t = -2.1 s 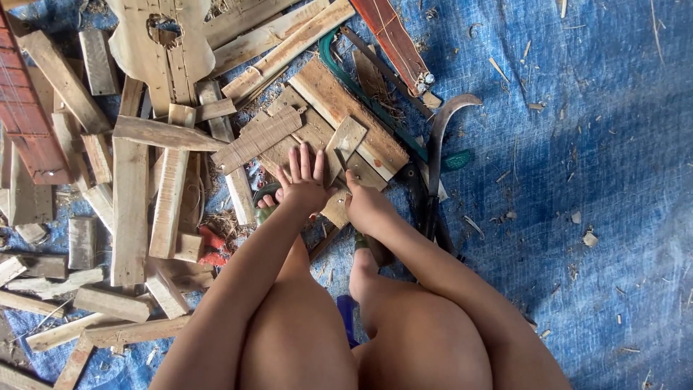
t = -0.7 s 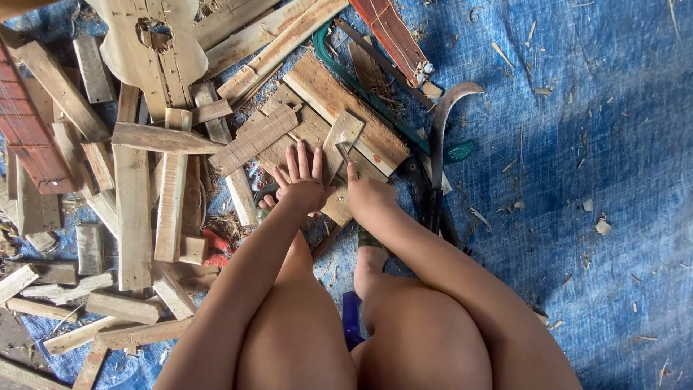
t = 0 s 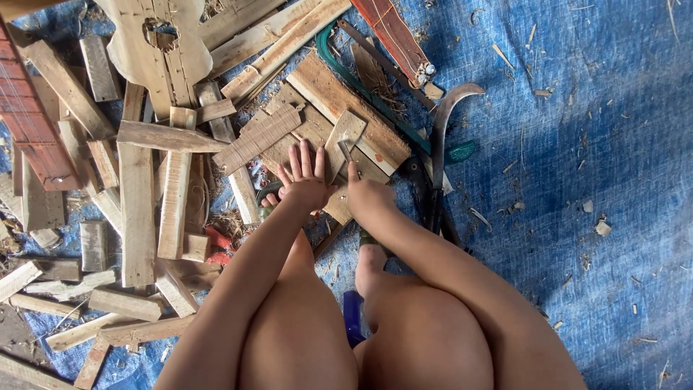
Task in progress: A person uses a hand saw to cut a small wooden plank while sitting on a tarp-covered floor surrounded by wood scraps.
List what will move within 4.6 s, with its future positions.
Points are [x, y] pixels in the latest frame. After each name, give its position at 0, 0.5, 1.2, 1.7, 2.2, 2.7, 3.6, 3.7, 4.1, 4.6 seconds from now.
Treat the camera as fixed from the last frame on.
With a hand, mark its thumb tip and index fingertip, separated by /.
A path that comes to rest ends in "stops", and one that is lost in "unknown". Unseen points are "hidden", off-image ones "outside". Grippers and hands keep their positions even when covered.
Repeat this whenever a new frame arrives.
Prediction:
small pale wooden plank: [340, 143] [341, 146] [341, 142] [334, 135] [332, 136] [336, 136] [332, 136] [331, 135] [324, 130] [325, 131]
narrow blade tool with wooden handle: [357, 182] [357, 196] [359, 179] [351, 179] [343, 149] [363, 180] [362, 174] [360, 174] [348, 159] [349, 160]
right hand: [361, 191]/[355, 164] [350, 189]/[350, 164] [363, 194]/[358, 161] [346, 182]/[347, 152] [339, 157]/[341, 129] [357, 180]/[355, 158] [349, 168]/[348, 149] [346, 171]/[346, 150] [349, 168]/[342, 138] [346, 173]/[343, 144]

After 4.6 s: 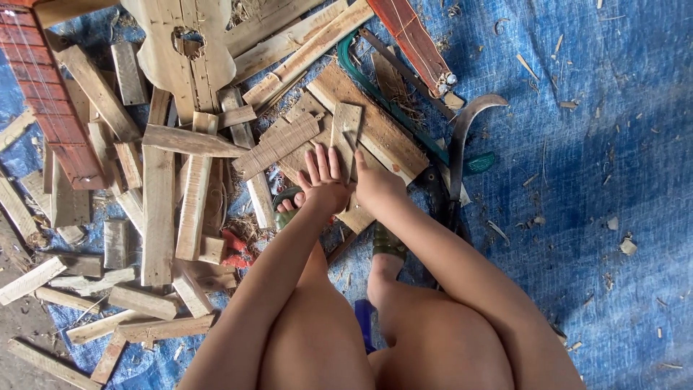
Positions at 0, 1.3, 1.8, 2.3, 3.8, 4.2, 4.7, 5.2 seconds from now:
narrow blade tool with wooden handle: [367, 173] [369, 173] [365, 164] [373, 169] [360, 167] [365, 162] [364, 166] [359, 159]
left hand: [355, 182]/[330, 151] [356, 179]/[331, 148] [355, 175]/[331, 145] [357, 177]/[331, 145] [351, 168]/[327, 143] stops
right hand: [363, 186]/[361, 157] [371, 177]/[364, 153] [369, 168]/[361, 141] [377, 182]/[367, 150] [357, 172]/[355, 143] [370, 174]/[359, 139] [368, 177]/[359, 143] [367, 171]/[359, 143]

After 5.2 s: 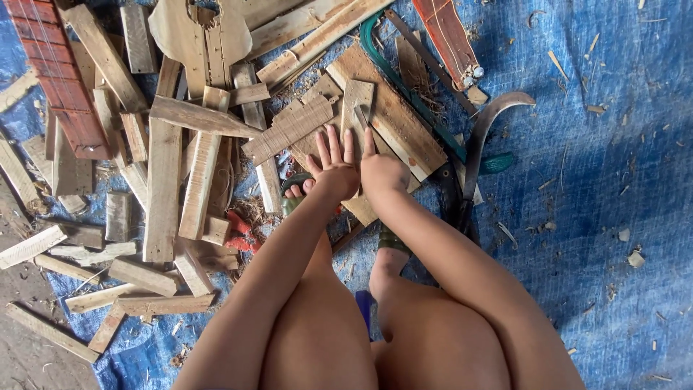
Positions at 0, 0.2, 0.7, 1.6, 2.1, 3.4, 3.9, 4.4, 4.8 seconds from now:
small pale wooden plank: [355, 119] [356, 117] [356, 118] [350, 117] [351, 105] [361, 114] [358, 117] [354, 115] [353, 114]
narrow blade tool with wooden handle: [374, 152] [378, 152] [376, 157] [373, 153] [371, 140] [391, 158] [383, 153] [379, 148] [378, 145]
right hand: [381, 164]/[375, 134] [386, 170]/[377, 138] [376, 169]/[374, 135] [383, 168]/[382, 136] [377, 163]/[378, 135] [397, 165]/[384, 134] [388, 155]/[377, 126] [382, 150]/[368, 123] [382, 153]/[372, 121]

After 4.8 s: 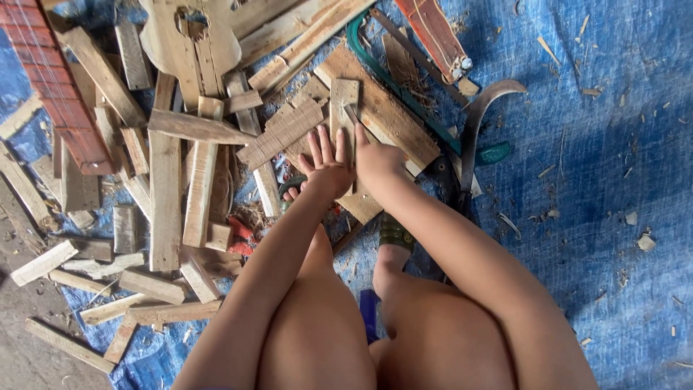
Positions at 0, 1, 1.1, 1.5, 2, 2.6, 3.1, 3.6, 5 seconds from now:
small pale wooden plank: [343, 117] [346, 116] [348, 117] [347, 117] [350, 127] [190, 138] [287, 156] [380, 173] [200, 190]
narrow blade tool with wooden handle: [370, 146] [372, 145] [370, 145] [378, 152] [412, 170] [423, 186] [432, 189] [439, 188] [440, 228]
left hand: [357, 165]/[339, 130] [360, 167]/[341, 130] [359, 167]/[341, 131] [361, 166]/[340, 129] [336, 175]/[335, 140] [194, 165]/[195, 156] [288, 178]/[300, 156] [352, 196]/[363, 180] [173, 163]/[136, 140]
right hand: [374, 154]/[363, 124] [379, 159]/[367, 126] [376, 155]/[366, 123] [376, 159]/[369, 130] [404, 170]/[427, 149] [415, 184]/[423, 172] [424, 185]/[437, 174] [432, 185]/[445, 178] [432, 194]/[457, 183]

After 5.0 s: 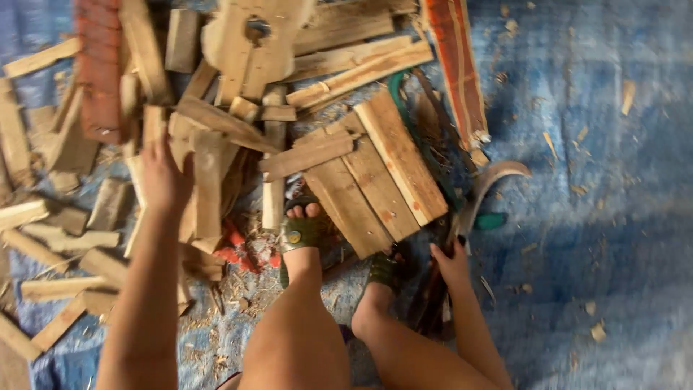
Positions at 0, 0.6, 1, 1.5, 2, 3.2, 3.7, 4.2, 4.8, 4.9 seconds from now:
narrow blade tool with wooden handle: [432, 280] [425, 252] stops
curved billhook knife: [467, 218] [483, 219] [472, 222] [479, 230] [524, 236] [472, 222] [480, 217] [519, 208] stops
pointed wooden piece: [225, 125] [232, 130] [226, 129] [227, 120] [243, 166] [399, 203] [426, 201] [473, 190] stops
left hand: [191, 157]/[164, 128] [183, 121]/[162, 111] [192, 113]/[161, 100] [193, 99]/[180, 94] [204, 157]/[202, 154] [348, 214]/[339, 191] [363, 206]/[352, 188] [399, 176]/[391, 162] [398, 172]/[390, 164] [394, 173]/[386, 166]
right hand: [428, 244]/[453, 238] [453, 255]/[468, 249] [442, 269]/[458, 274] [446, 271]/[452, 272] [458, 266]/[444, 272] [413, 249]/[402, 269] [408, 242]/[398, 263] [419, 240]/[405, 262] [419, 234]/[406, 259] [419, 232]/[407, 259]

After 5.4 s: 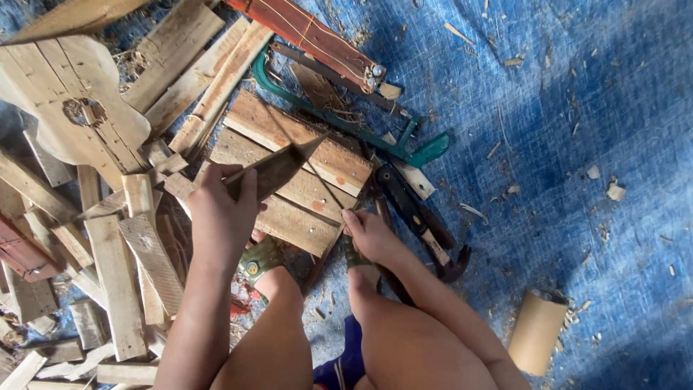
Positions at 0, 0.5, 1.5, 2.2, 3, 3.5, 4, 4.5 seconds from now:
curved billhook knife: [323, 184] [340, 167] [335, 171] [327, 171] [339, 162] [340, 163] [343, 166] [352, 164]
pointed wooden piece: [269, 173] [274, 181] [288, 184] [284, 190] [287, 189] [241, 228] [135, 245] [128, 250]
left hand: [251, 178]/[245, 175] [260, 190]/[247, 183] [280, 210]/[272, 199] [284, 211]/[279, 205] [281, 221]/[275, 215] [224, 261]/[207, 252] [121, 290]/[124, 297] [200, 229]/[202, 233]
right hand: [346, 211]/[348, 231] [363, 201]/[365, 233] [360, 204]/[363, 236] [354, 205]/[356, 231] [362, 198]/[365, 227] [363, 203]/[366, 230] [364, 203]/[363, 232] [369, 202]/[365, 230]

